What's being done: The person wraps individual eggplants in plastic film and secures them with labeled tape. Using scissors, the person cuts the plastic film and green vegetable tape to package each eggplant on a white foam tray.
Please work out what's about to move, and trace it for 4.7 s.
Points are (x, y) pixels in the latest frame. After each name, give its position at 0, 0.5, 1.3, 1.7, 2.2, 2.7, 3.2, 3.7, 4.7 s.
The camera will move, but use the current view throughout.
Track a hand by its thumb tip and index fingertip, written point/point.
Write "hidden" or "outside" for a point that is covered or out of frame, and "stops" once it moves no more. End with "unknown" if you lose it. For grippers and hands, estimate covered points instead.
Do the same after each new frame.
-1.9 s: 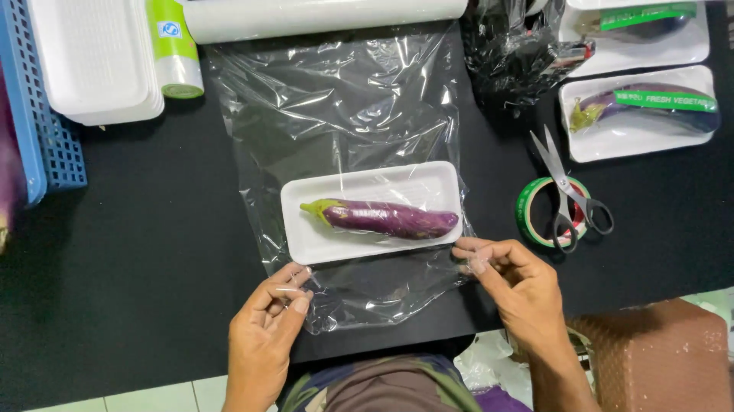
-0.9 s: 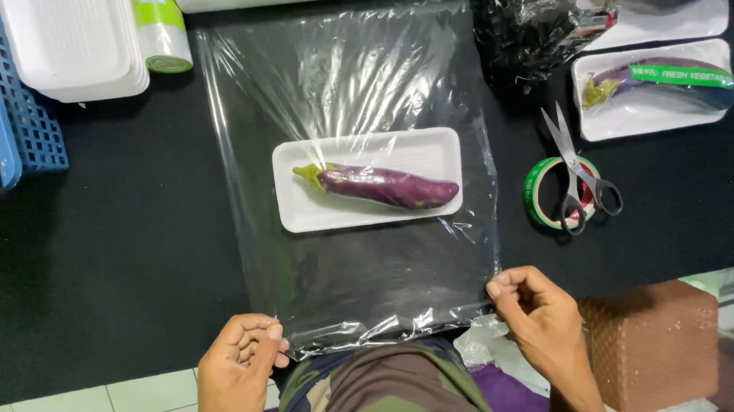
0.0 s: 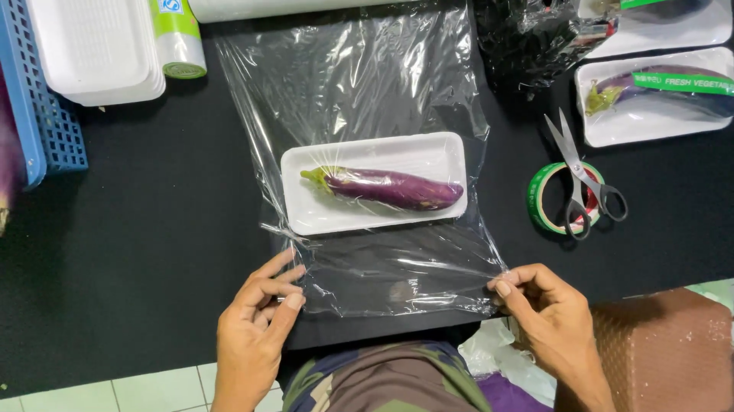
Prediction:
white foam tray: (374, 183) (374, 183) (372, 173) (373, 149) (382, 110) (382, 104) (381, 185) (381, 193) (381, 193)
slender purple eggplant: (384, 188) (384, 188) (378, 177) (377, 144) (379, 96) (391, 92) (387, 188) (387, 197) (387, 197)
black-handled scissors: (579, 175) (579, 175) (579, 175) (579, 175) (579, 175) (579, 175) (579, 175) (579, 175) (595, 174)
roll of clear plastic film: (321, 5) (321, 5) (321, 5) (321, 5) (321, 5) (321, 5) (321, 5) (321, 5) outside
sheet of clear plastic film: (376, 217) (369, 221) (373, 207) (371, 164) (365, 123) (367, 94) (375, 162) (384, 164) (384, 164)
left hand: (296, 294)/(302, 297) (273, 323)/(275, 325) (332, 215)/(348, 177) (332, 198)/(340, 131) (308, 144)/(312, 123) (336, 74)/(339, 64) (344, 202)/(359, 180) (347, 134)/(344, 93) outside
right hand: (501, 285)/(497, 286) (494, 289)/(494, 290) (443, 210)/(439, 182) (470, 178)/(447, 137) (444, 127)/(437, 66) (464, 121)/(477, 74) (441, 215)/(449, 192) (517, 197)/(529, 182) (617, 220)/(602, 174)

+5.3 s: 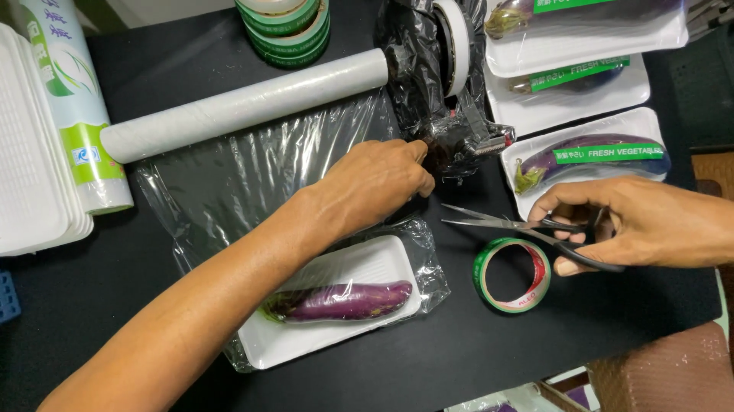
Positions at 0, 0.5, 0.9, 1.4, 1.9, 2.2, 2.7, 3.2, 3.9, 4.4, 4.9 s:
black-handled scissors: (525, 229) (519, 229) (520, 226) (502, 209) (463, 198) (451, 200) (448, 203) (419, 209) (399, 211) (363, 217) (331, 225)
sheet of clear plastic film: (327, 280) (326, 281) (324, 281) (325, 283) (319, 279) (317, 278) (316, 278) (316, 279) (318, 278) (313, 278) (304, 279)
left hand: (403, 181)/(424, 194) (400, 180)/(402, 195) (407, 195)/(394, 189) (398, 180)/(414, 199) (408, 178)/(421, 195) (417, 180)/(423, 195) (416, 180)/(421, 195) (421, 180)/(424, 194) (440, 185)/(432, 187) (432, 187)/(443, 183) (419, 162)/(417, 166)
right hand: (553, 275)/(534, 236) (545, 273)/(527, 236) (548, 265)/(524, 224) (526, 243)/(502, 214) (501, 231)/(485, 206) (500, 232)/(479, 212) (499, 234)/(483, 220) (475, 245)/(459, 227) (454, 252)/(433, 224) (432, 256)/(417, 239) (417, 255)/(396, 229)

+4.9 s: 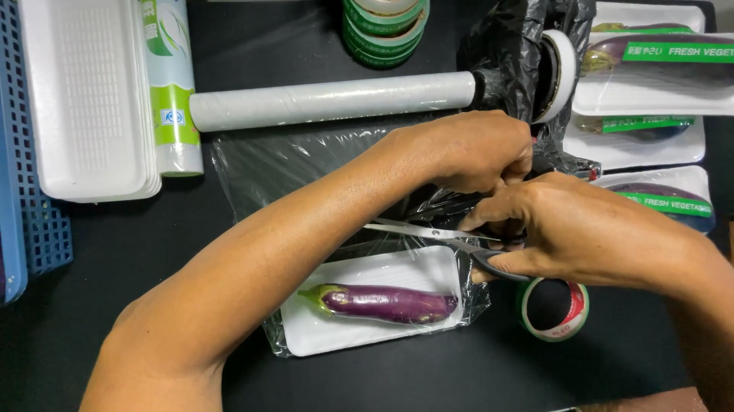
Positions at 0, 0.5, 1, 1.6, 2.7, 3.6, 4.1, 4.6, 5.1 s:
black-handled scissors: (443, 236) (418, 236) (386, 238) (366, 258) (270, 252) (401, 396) (598, 289) hidden hidden
roll of clear plastic film: (333, 101) (333, 101) (333, 101) (333, 101) (333, 101) (333, 101) (338, 99) (345, 89) (345, 88)
sheet of clear plastic film: (372, 280) (371, 282) (372, 282) (375, 290) (373, 294) (369, 299) stops
left hand: (486, 185)/(487, 188) (488, 167)/(491, 187) (492, 180)/(498, 197) (500, 200)/(508, 195) (510, 201)/(509, 195) (522, 203)/(521, 223) (306, 132)/(311, 89) (287, 103)/(294, 69) (293, 114)/(282, 85)
right hand: (484, 275)/(460, 246) (453, 273)/(435, 233) (413, 277)/(398, 232) (374, 274)/(414, 239) (233, 315)/(242, 306) outside/(439, 395) (601, 347)/(612, 326) (451, 87)/(439, 72) (439, 81)/(429, 64)

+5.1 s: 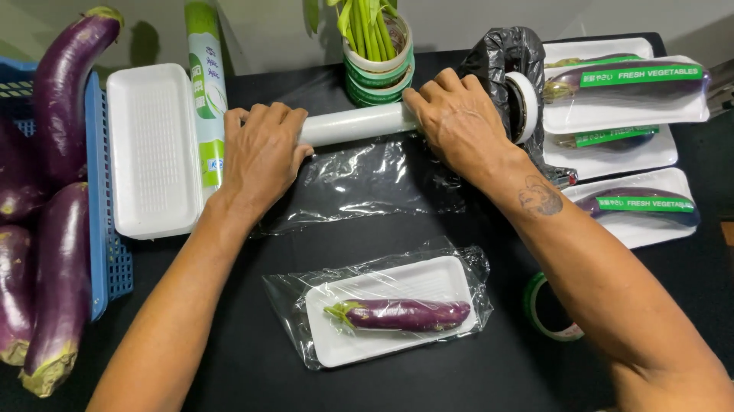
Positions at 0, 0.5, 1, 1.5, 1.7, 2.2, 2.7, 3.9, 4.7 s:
sheet of clear plastic film: (383, 306) (383, 306) (383, 306) (383, 306) (383, 306) (384, 304) (384, 296) (388, 353) (394, 338)
left hand: (308, 150)/(299, 127) (302, 154)/(305, 118) (311, 149)/(307, 116) (294, 183)/(285, 153) (255, 270)/(246, 246) (278, 284)/(275, 259) (264, 287)/(260, 269) unknown
right hand: (427, 112)/(417, 100) (425, 135)/(421, 124) (424, 111)/(418, 107) (470, 207)/(468, 189) (484, 237)/(471, 221) (451, 238)/(449, 243) (494, 228)/(498, 239) outside (477, 237)/(484, 256)

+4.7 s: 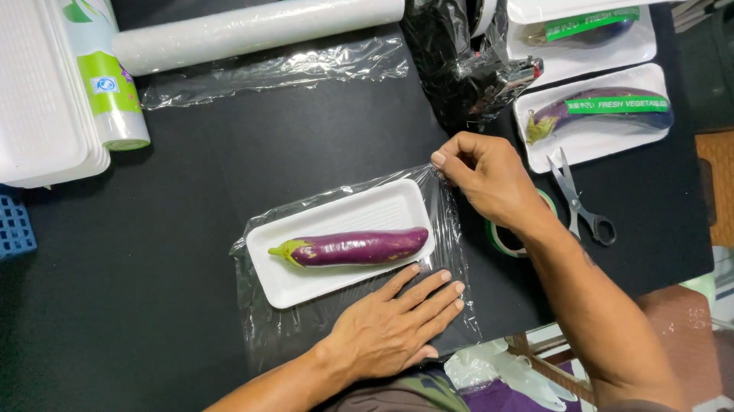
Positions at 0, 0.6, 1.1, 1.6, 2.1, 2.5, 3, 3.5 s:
sheet of clear plastic film: (353, 272) (351, 272) (347, 284) (336, 292) (336, 293) (338, 293) (323, 300) (319, 300)
left hand: (437, 355)/(462, 304) (430, 356)/(452, 313) (244, 222)/(251, 219) (246, 213)/(246, 223) (223, 218)/(230, 227) (215, 266)/(212, 261) (226, 262)/(222, 247) (209, 245)/(228, 224)
right hand: (433, 155)/(441, 176) (436, 150)/(434, 149) (415, 206)/(432, 210) (340, 258)/(330, 234) (336, 253)/(328, 227) (284, 221)/(278, 201) (240, 232)/(247, 231) (236, 226)/(238, 231)

